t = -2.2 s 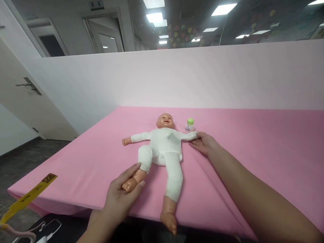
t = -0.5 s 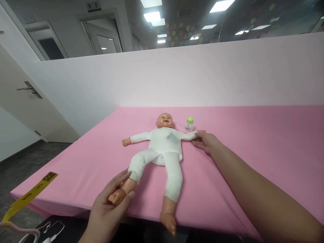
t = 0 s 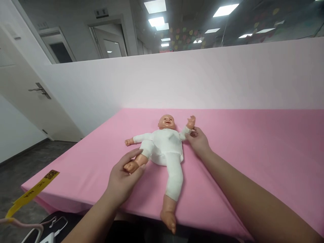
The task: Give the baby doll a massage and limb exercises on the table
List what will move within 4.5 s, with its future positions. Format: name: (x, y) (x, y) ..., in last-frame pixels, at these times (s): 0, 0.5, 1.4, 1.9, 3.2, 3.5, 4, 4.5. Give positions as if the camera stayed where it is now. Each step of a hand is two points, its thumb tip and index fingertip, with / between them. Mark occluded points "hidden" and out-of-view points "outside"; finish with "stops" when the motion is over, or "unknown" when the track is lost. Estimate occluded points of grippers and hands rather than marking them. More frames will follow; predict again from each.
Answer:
left hand: (144, 165)/(140, 151) (156, 145)/(153, 137) (135, 199)/(133, 180) (149, 174)/(146, 158) (140, 204)/(142, 186) (139, 210)/(141, 186) (137, 138)/(137, 135) (136, 144)/(135, 137)
right hand: (186, 135)/(188, 128) (178, 144)/(171, 137) (196, 133)/(195, 132) (176, 143)/(172, 135) unknown

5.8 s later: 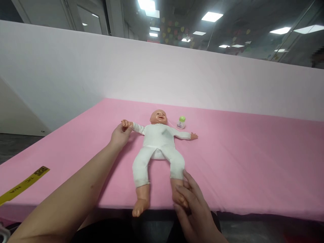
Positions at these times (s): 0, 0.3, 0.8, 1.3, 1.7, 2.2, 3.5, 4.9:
left hand: (133, 126)/(130, 127) (144, 127)/(144, 124) (154, 133)/(159, 126) unknown
right hand: (181, 201)/(176, 188) (181, 172)/(178, 158) (171, 145)/(170, 132) (183, 179)/(181, 166) (183, 200)/(175, 182) (180, 171)/(177, 155) (178, 199)/(171, 182) (179, 177)/(177, 164)

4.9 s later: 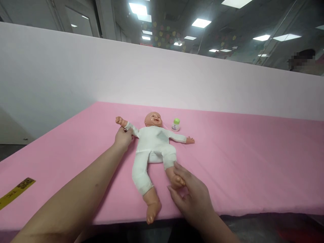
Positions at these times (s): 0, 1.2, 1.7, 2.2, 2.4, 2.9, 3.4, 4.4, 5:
left hand: (132, 129)/(131, 128) (147, 136)/(151, 129) (134, 128)/(132, 128) (135, 128)/(132, 128) (140, 131)/(139, 127) (144, 136)/(150, 128) (132, 128)/(131, 128) (144, 137)/(149, 129) (133, 129)/(132, 127)
right hand: (176, 184)/(173, 170) (168, 157)/(167, 144) (176, 184)/(173, 170) (176, 203)/(170, 184) (174, 186)/(171, 171) (168, 161)/(167, 147) (179, 197)/(175, 180) (170, 164)/(169, 151) (176, 178)/(175, 163)

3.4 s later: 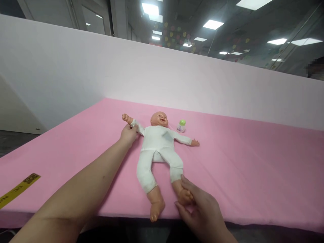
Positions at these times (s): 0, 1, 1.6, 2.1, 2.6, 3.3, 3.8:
left hand: (138, 125)/(137, 126) (149, 135)/(155, 128) (139, 127)/(138, 125) (134, 129)/(134, 125) (148, 130)/(148, 125) (147, 129)/(144, 125) (128, 123)/(121, 122)
right hand: (183, 199)/(180, 181) (175, 165)/(175, 151) (180, 180)/(180, 164) (184, 203)/(178, 186) (181, 168)/(179, 154) (178, 165)/(177, 154) (181, 208)/(178, 200)

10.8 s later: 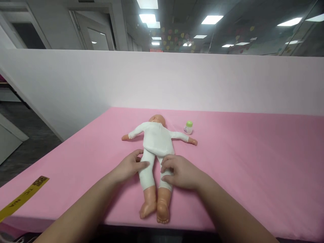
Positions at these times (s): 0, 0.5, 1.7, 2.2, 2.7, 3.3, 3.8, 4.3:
left hand: (150, 162)/(150, 154) (153, 160)/(156, 150) (154, 156)/(159, 156) (154, 156)/(160, 147) (154, 158)/(159, 141) (156, 160)/(161, 141) (155, 161)/(160, 138) (155, 162)/(162, 137)
right hand: (166, 178)/(162, 176) (166, 160)/(162, 153) (163, 159)/(160, 154) (162, 156)/(161, 148) (161, 158)/(161, 145) (161, 159)/(159, 140) (160, 159)/(159, 138) (160, 160)/(160, 135)

